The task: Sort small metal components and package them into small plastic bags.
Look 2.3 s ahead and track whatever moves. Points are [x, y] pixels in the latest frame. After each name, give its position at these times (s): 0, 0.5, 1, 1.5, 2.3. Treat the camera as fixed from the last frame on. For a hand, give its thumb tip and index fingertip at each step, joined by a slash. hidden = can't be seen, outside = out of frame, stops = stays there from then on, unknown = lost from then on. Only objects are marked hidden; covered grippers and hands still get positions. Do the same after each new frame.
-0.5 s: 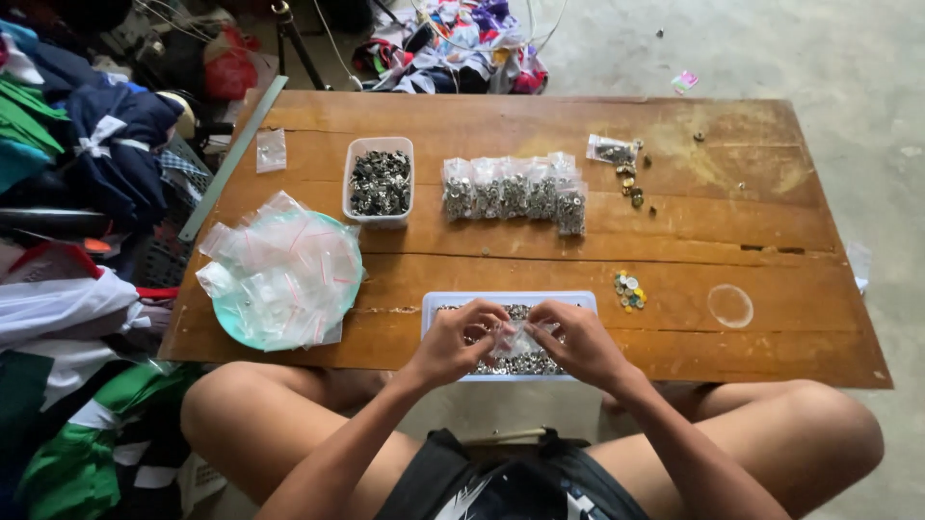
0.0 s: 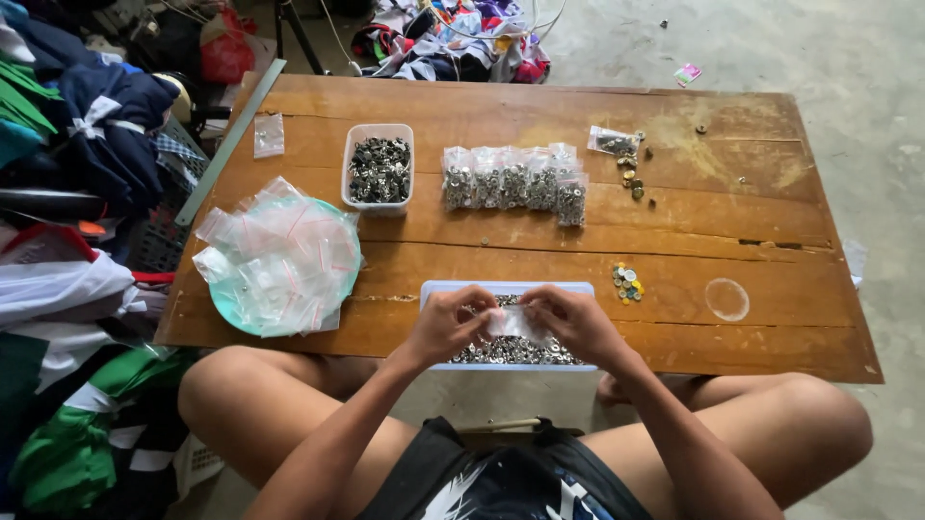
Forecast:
small clear zip bag: [512, 321] [521, 329] [509, 342] [517, 360] [505, 327]
left hand: [493, 313]/[496, 308] [487, 325]/[503, 314] [496, 339]/[498, 319] [503, 346]/[490, 338] [490, 347]/[502, 319]
right hand: [532, 311]/[520, 299] [531, 310]/[522, 296] [518, 352]/[509, 332] [506, 374]/[496, 354] [510, 349]/[504, 331]

